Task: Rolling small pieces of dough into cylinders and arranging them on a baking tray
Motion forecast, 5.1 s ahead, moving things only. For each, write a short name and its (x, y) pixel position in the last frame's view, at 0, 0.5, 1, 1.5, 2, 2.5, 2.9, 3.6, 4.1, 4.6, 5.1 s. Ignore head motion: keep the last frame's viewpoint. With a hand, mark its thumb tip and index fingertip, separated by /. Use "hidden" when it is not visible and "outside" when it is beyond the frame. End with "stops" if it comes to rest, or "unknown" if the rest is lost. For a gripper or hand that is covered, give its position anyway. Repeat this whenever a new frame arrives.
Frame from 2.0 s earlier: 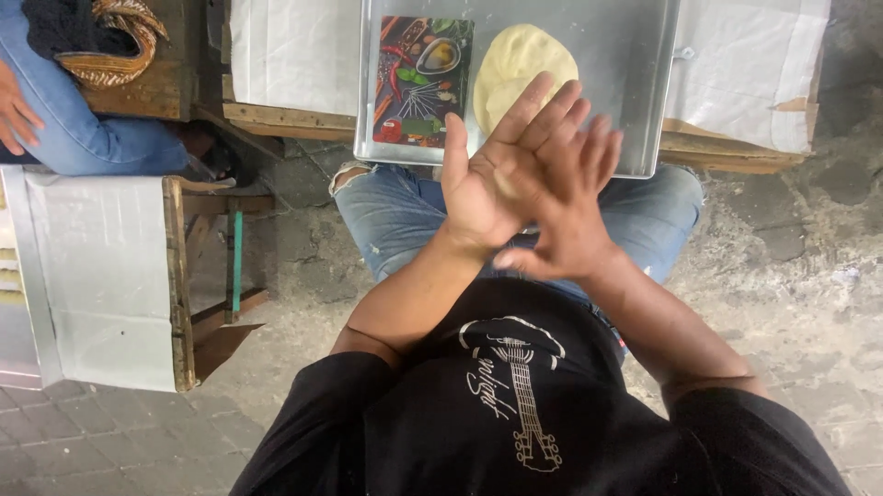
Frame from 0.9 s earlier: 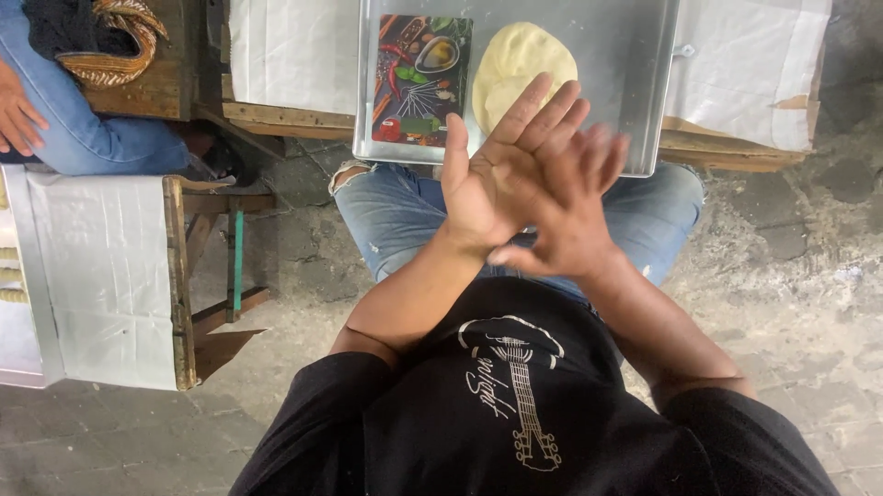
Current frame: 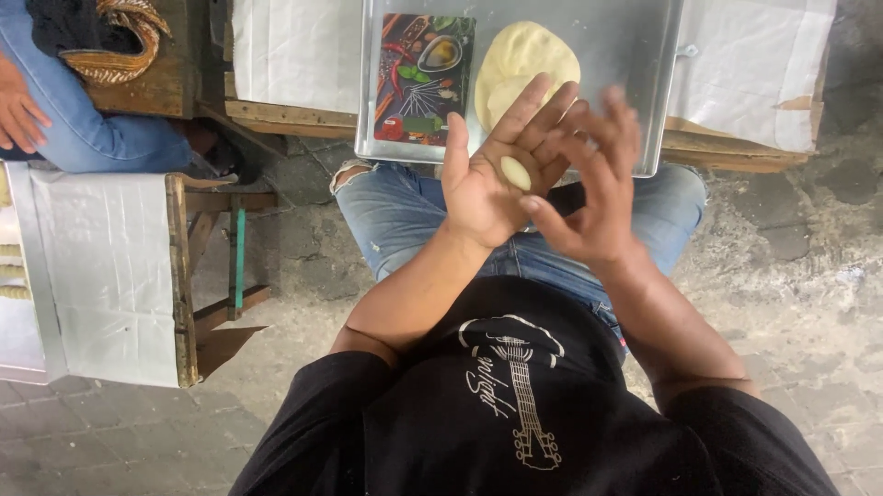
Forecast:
small oval dough piece: (515, 172) (531, 169) (548, 186) (547, 199) (557, 193) (553, 193) (551, 193) (554, 187) (555, 180) (547, 142) outside
left hand: (453, 113)/(548, 81) (462, 119)/(550, 83) (543, 206)/(547, 164) (537, 211)/(543, 182) (541, 210)/(542, 167) (540, 204)/(545, 178) (541, 207)/(544, 178) (543, 202)/(550, 173) (534, 185)/(541, 157) (542, 149)/(545, 133) outside
right hand: (528, 199)/(545, 138) (525, 178)/(530, 150) (543, 197)/(556, 175) (547, 213)/(557, 187) (557, 210)/(574, 176) (558, 205)/(575, 179) (556, 208)/(578, 174) (554, 196)/(563, 169) (549, 190)/(561, 166) (553, 147)/(560, 130) (588, 195)/(588, 184)

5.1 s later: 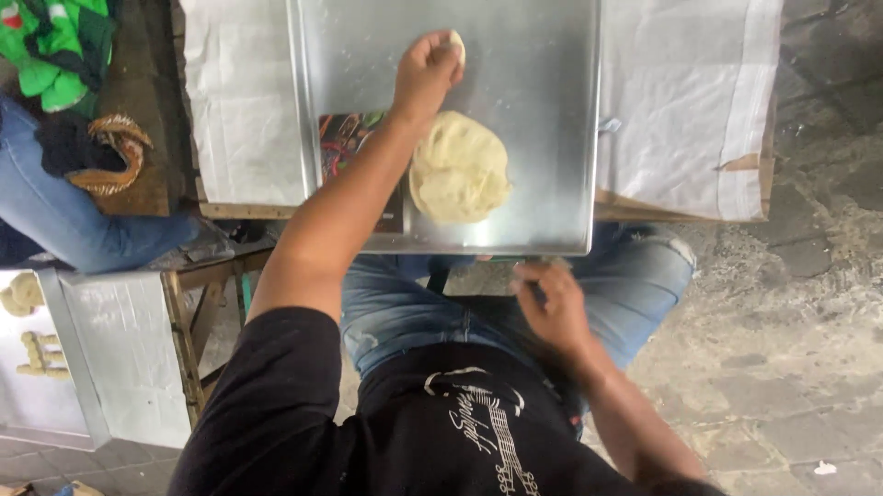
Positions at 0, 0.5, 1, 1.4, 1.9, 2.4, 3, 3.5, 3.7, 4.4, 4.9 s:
small oval dough piece: (457, 50) (468, 2) (470, 2) (469, 1) hidden hidden hidden hidden hidden hidden hidden
small oval dough piece: hidden hidden hidden hidden hidden (467, 207) (469, 218) (427, 309) (465, 259) (355, 203) (394, 197)
left hand: (456, 49)/(457, 36) outside outside outside (408, 148)/(421, 132) (471, 200)/(472, 176) (461, 204)/(482, 183) (468, 206)/(483, 176) (454, 224)/(456, 178) (348, 213)/(343, 180) (395, 204)/(402, 190)
right hand: (518, 284)/(518, 273) (514, 287)/(513, 275) (515, 286)/(514, 275) (514, 285)/(513, 274) (507, 247)/(506, 238) (469, 212)/(459, 199) (473, 238)/(471, 202) (435, 305)/(438, 294) (476, 283)/(474, 250) (477, 296)/(476, 272) (479, 304)/(478, 289)

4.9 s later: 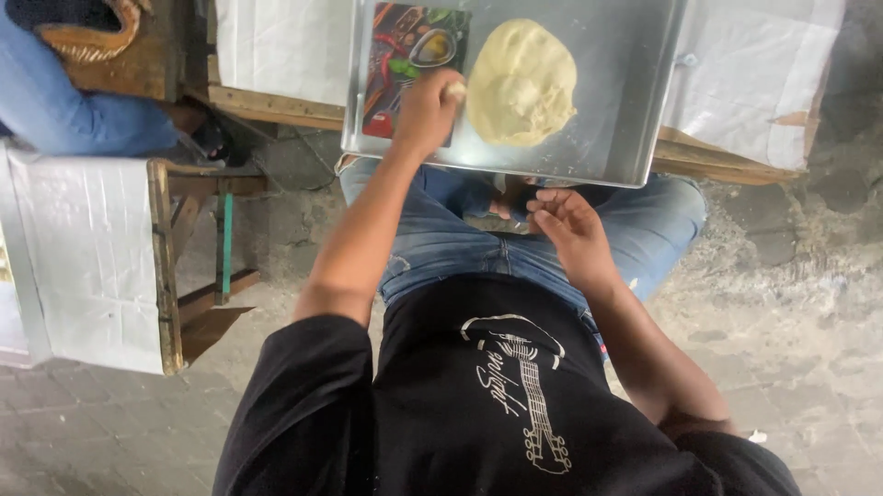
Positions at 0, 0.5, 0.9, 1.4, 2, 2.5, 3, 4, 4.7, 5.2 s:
small oval dough piece: (455, 91) (528, 183) (530, 192) (530, 204) (519, 198) (481, 207) (497, 191) (527, 198) (506, 194) (506, 209)
left hand: (456, 99)/(466, 86) (519, 185)/(545, 164) (519, 198)/(518, 170) (528, 210)/(526, 183) (521, 211)/(517, 182) (487, 213)/(484, 197) (496, 198)/(494, 181) (525, 209)/(524, 194) (509, 202)/(501, 193) (443, 184)/(515, 145)
right hand: (540, 212)/(540, 196) (532, 191)/(549, 162) (537, 197)/(540, 188) (534, 203)/(526, 193) (528, 206)/(535, 190) (544, 114)/(547, 111) (506, 200)/(509, 179) (541, 187)/(545, 179) (516, 210)/(527, 180) (434, 335)/(428, 215)

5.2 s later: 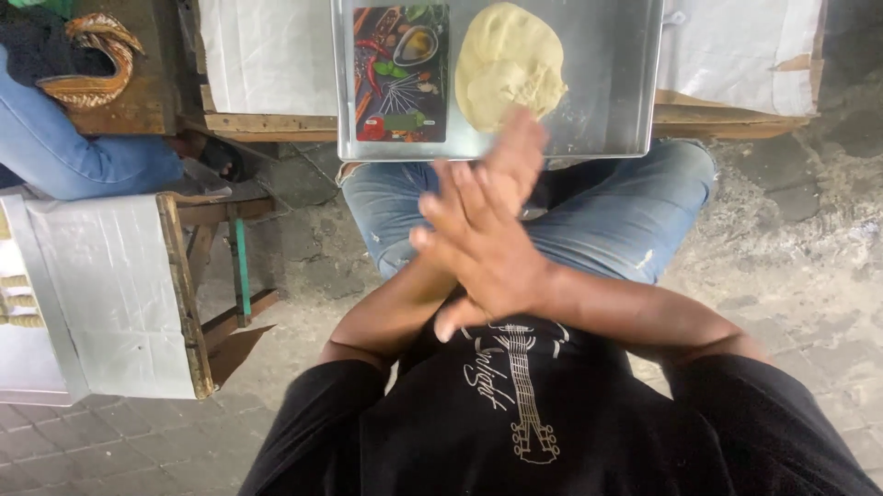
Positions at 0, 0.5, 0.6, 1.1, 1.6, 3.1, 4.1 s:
small oval dough piece: (505, 188) (506, 205) (507, 208) (520, 193) hidden hidden hidden
left hand: (438, 172)/(507, 123) (474, 193)/(537, 124) (491, 162)/(545, 145) (456, 121)/(565, 102) (491, 143)/(539, 112) (494, 130)/(539, 109) (434, 156)/(507, 111)
right hand: (447, 322)/(426, 202) (476, 226)/(490, 91) (562, 208)/(551, 65) (585, 221)/(567, 79) (454, 271)/(456, 168) (509, 183)/(514, 188) (446, 284)/(431, 166)

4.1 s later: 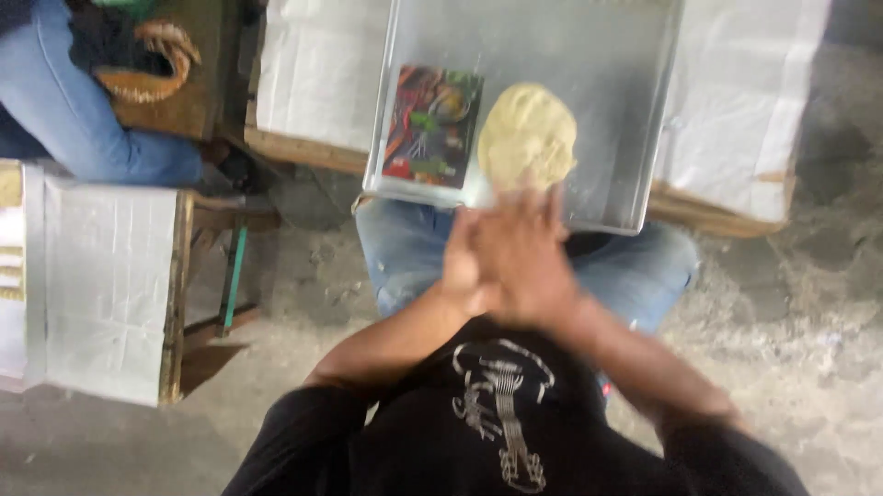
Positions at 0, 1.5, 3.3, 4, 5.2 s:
left hand: (458, 209)/(526, 183) (502, 236)/(541, 199) (482, 249)/(527, 205) (485, 266)/(519, 191) (454, 164)/(544, 139)
right hand: (450, 325)/(454, 217) (488, 358)/(498, 224) (484, 334)/(514, 217) (496, 321)/(535, 212) (476, 312)/(492, 214)

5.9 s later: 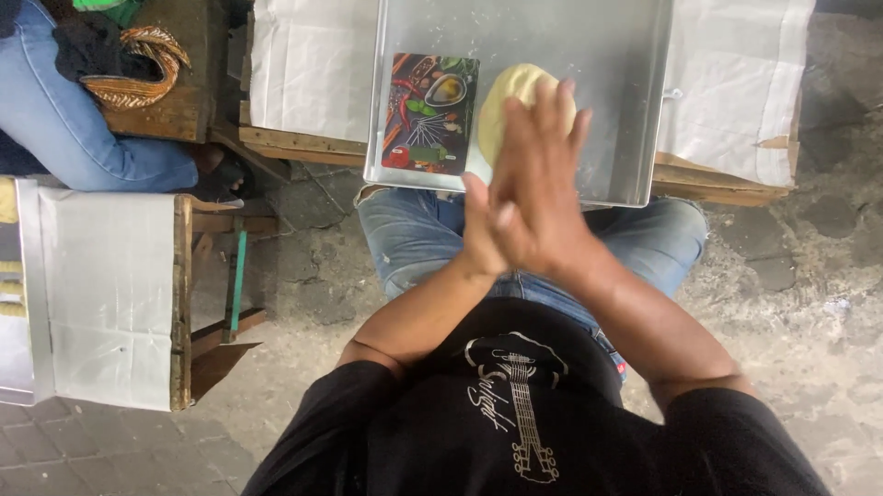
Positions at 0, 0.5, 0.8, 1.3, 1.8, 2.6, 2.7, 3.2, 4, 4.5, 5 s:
small oval dough piece: hidden (499, 195) (502, 194) (507, 194) (512, 193) (538, 171) (539, 179) (534, 190) (516, 159) (527, 179) (537, 207)
left hand: (473, 232)/(492, 123) (436, 134)/(530, 86) (449, 128)/(543, 91) (469, 153)/(531, 103) (450, 141)/(530, 93) (506, 197)/(517, 153) (525, 210)/(526, 164) (525, 202)/(534, 177) (502, 166)/(509, 143) (505, 189)/(514, 160) (520, 218)/(522, 191)
right hand: (502, 203)/(508, 101) (549, 193)/(550, 139) (483, 278)/(484, 181) (549, 172)/(565, 70) (533, 171)/(566, 59) (530, 189)/(540, 154) (530, 195)/(542, 158) (534, 203)/(538, 172) (531, 189)/(570, 138) (524, 207)/(538, 159) (534, 220)/(538, 189)

